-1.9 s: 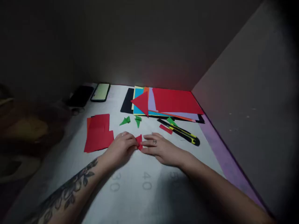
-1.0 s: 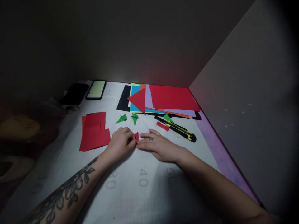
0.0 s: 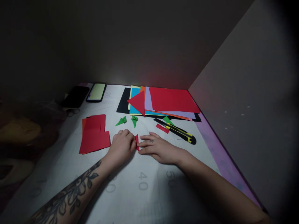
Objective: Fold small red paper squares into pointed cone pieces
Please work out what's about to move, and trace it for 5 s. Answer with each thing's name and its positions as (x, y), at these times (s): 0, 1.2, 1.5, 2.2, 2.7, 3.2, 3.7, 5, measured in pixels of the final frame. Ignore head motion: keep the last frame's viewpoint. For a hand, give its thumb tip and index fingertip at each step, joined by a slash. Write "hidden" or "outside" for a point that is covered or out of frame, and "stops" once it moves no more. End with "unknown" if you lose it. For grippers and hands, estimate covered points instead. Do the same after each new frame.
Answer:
left hand: (134, 140)/(134, 143) (135, 142)/(135, 144) (135, 142)/(135, 144) (134, 142)/(133, 144) (134, 141)/(134, 144) (134, 142)/(134, 143) (134, 141)/(133, 143) (129, 153)/(135, 149)
right hand: (148, 152)/(139, 155) (150, 155)/(138, 153) (148, 156)/(138, 155) (151, 155)/(138, 152) (149, 156)/(138, 156) (151, 154)/(138, 153) (150, 156)/(138, 155) (148, 159)/(136, 153)

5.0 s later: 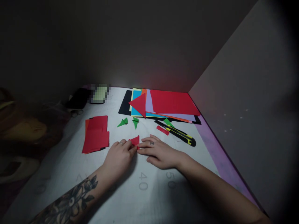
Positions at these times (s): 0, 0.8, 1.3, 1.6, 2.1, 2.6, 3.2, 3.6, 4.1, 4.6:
small folded red paper triangle: (135, 142) (135, 143) (135, 144) (136, 144) (139, 141) (138, 152) (140, 155) (138, 150) (138, 149) (137, 146)
left hand: (130, 154)/(135, 150) (131, 154)/(139, 149) (122, 147)/(131, 141) (129, 142)/(132, 138) (133, 143)/(133, 145) (133, 153)/(135, 155) (135, 155)/(137, 157) (136, 150)/(136, 151) (141, 152)/(136, 150) (139, 149)/(135, 147)
right hand: (148, 160)/(136, 153) (148, 161)/(138, 156) (146, 162)/(138, 157) (147, 159)/(139, 148) (144, 147)/(144, 148) (144, 155)/(143, 151) (144, 156)/(146, 154) (146, 152)/(144, 154) (144, 150)/(142, 152) (144, 148)/(143, 150)

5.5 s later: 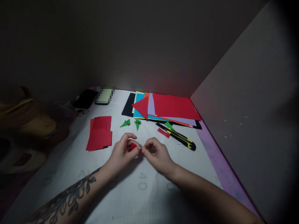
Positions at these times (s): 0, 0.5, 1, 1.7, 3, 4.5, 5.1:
small folded red paper triangle: (134, 147) (146, 145) (145, 149) (146, 146) stops
left hand: (139, 147)/(136, 139) (139, 149)/(139, 145) (139, 151)/(139, 149) (138, 147)/(138, 144) (138, 148)/(136, 143) (137, 147)/(139, 148) (137, 147)/(139, 148)
right hand: (145, 149)/(146, 149) (142, 148)/(145, 146) (140, 152)/(144, 150) (143, 149)/(144, 148) (140, 153)/(142, 146) (144, 146)/(144, 142) (143, 149)/(141, 140)

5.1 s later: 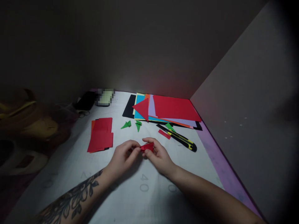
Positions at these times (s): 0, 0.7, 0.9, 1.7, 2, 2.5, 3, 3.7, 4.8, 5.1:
right hand: (144, 150)/(143, 141) (144, 149)/(143, 140) (144, 150)/(143, 139) (142, 153)/(141, 138) (143, 153)/(141, 137) (143, 155)/(144, 136) (144, 155)/(143, 137) (146, 150)/(146, 150) (147, 149)/(154, 141) (145, 150)/(151, 137)

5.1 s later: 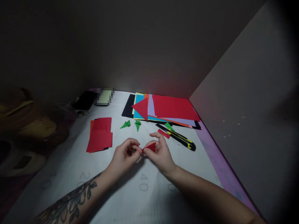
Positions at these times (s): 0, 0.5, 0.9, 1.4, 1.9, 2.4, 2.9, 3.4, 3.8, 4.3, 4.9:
small folded red paper triangle: (150, 147) (150, 148) (151, 146) (146, 150) (144, 141) (148, 144) (141, 135) (150, 139) (141, 150) (141, 146) (144, 143)
left hand: (141, 151)/(139, 146) (141, 151)/(141, 154) (140, 149)/(140, 152) (138, 152)/(139, 157) (136, 144)/(136, 149) (140, 149)/(139, 153) (136, 142)/(134, 147) (140, 151)/(141, 154) (138, 147)/(137, 142) (137, 146)/(139, 145) (138, 148)/(140, 147)
right hand: (144, 149)/(150, 136) (145, 150)/(150, 139) (147, 147)/(152, 137) (146, 146)/(151, 136) (146, 146)/(153, 133) (143, 149)/(148, 136) (152, 138)/(157, 132) (146, 142)/(148, 141) (143, 146)/(140, 144) (147, 145)/(144, 144) (146, 146)/(147, 146)

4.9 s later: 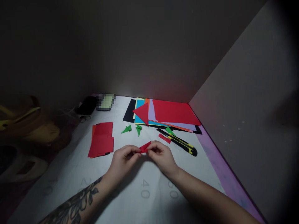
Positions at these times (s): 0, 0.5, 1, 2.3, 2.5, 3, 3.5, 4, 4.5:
small folded red paper triangle: (145, 148) (145, 149) (147, 148) (142, 157) (139, 152) (133, 144) (144, 150) (145, 154) (142, 147)
left hand: (139, 153)/(141, 152) (138, 154)/(140, 156) (140, 152)/(134, 153) (144, 157)/(141, 151) (142, 154)/(138, 149) (134, 144)/(129, 141) (139, 149)/(139, 149) (141, 152)/(143, 150) (136, 147)/(136, 148)
right hand: (147, 151)/(148, 151) (146, 153)/(148, 154) (146, 151)/(154, 146) (145, 154)/(149, 149) (144, 154)/(148, 150) (146, 154)/(149, 150) (147, 152)/(145, 146) (147, 149)/(144, 149) (145, 146)/(143, 148)

